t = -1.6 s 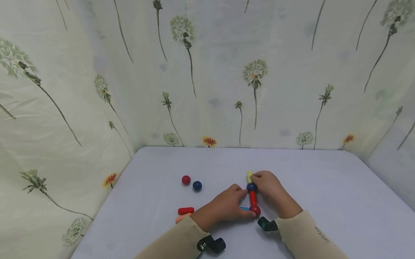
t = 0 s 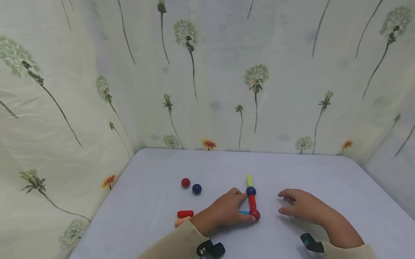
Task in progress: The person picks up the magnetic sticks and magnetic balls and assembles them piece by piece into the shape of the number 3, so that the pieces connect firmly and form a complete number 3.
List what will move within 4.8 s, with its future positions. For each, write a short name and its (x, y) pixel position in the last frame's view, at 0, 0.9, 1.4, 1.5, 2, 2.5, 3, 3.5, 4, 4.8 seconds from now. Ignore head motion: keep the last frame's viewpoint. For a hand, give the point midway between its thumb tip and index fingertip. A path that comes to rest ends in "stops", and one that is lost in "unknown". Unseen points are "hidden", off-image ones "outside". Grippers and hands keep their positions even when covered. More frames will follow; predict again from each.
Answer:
lime green magnetic ball: (292, 210) (296, 209) (291, 205) (289, 203) (278, 195) (268, 185) (259, 177) (253, 171) stops
right hand: (282, 201) (296, 206) (290, 202) (288, 201) (280, 191) (271, 182) (264, 174) (260, 167) stops

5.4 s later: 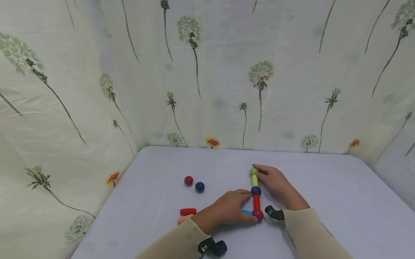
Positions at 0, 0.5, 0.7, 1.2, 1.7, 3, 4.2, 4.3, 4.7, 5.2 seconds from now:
red magnetic stick: (188, 212) (188, 212) (188, 212) (188, 212) (188, 212) (188, 212) (189, 211) (190, 210) (192, 205) (208, 197)
left hand: (262, 204) (262, 205) (262, 205) (261, 204) (244, 189) (196, 202) (196, 209) (197, 209) (200, 204) (216, 196)

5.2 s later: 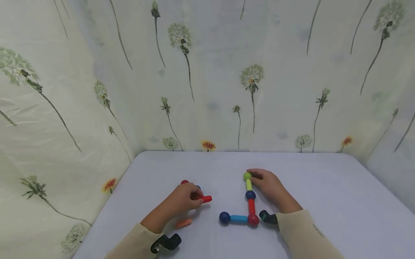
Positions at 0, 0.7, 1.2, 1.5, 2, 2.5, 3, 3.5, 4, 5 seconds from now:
red magnetic stick: (204, 200) (227, 187) (233, 180) (234, 179) stops
left hand: (212, 199) (233, 187) (240, 180) (240, 178) (241, 176) (242, 176) (239, 174) (237, 173) (226, 180) (197, 177)

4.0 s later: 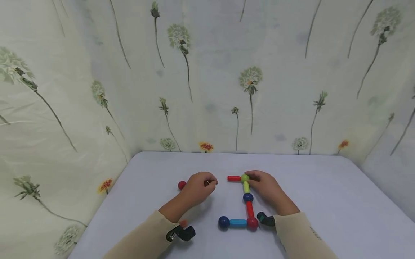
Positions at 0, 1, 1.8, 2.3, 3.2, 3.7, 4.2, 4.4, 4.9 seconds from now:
red magnetic ball: (182, 186) hidden (183, 185) (192, 179) (220, 175) (223, 178) stops
left hand: (224, 181) (195, 178) (195, 183) (202, 177) (227, 173) (231, 175) stops
right hand: (252, 175) (252, 176) (252, 176) (252, 175) (252, 176) (253, 176) (254, 175) (255, 176) (255, 190)

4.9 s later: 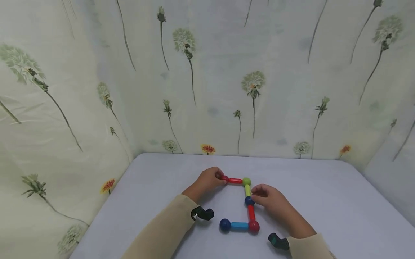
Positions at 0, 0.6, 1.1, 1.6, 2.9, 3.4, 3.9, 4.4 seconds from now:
peach magnetic stick: (184, 225) (184, 225) (184, 225) hidden (184, 225) (195, 215) (215, 207) (224, 198)
left hand: (232, 178) (232, 177) (227, 183) (211, 211) (193, 222) (204, 215) (223, 208) (233, 199)

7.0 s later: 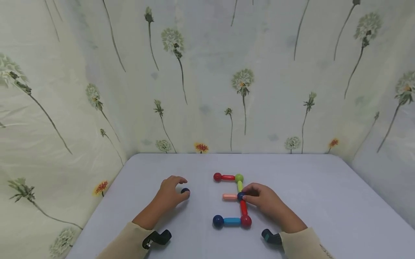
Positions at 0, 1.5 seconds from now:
dark blue magnetic ball: (185, 193) (198, 195)
left hand: (197, 185) (207, 193)

